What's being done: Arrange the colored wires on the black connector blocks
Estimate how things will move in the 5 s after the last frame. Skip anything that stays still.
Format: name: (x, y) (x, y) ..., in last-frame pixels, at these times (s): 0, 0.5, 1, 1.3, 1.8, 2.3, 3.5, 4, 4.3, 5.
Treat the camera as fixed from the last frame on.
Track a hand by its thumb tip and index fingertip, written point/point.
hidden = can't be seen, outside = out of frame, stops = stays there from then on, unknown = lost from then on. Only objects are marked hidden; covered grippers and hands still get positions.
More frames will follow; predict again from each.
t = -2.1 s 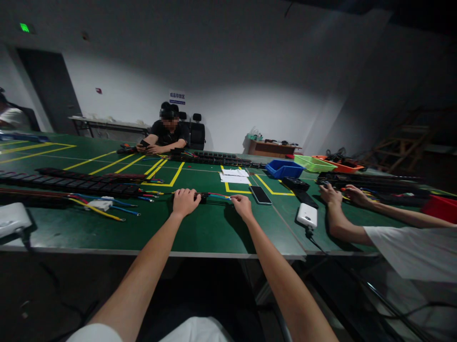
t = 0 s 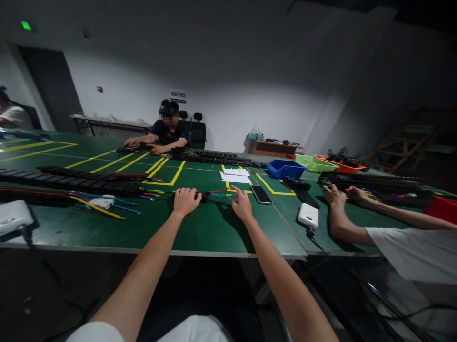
right hand: (235, 200)/(232, 187) (234, 202)/(231, 200) (234, 203)/(231, 196) (236, 198)/(232, 194) (234, 200)/(231, 189) (236, 199)/(232, 198) (237, 201)/(232, 193) (238, 199)/(231, 196) (238, 199)/(233, 194) (234, 200)/(231, 189)

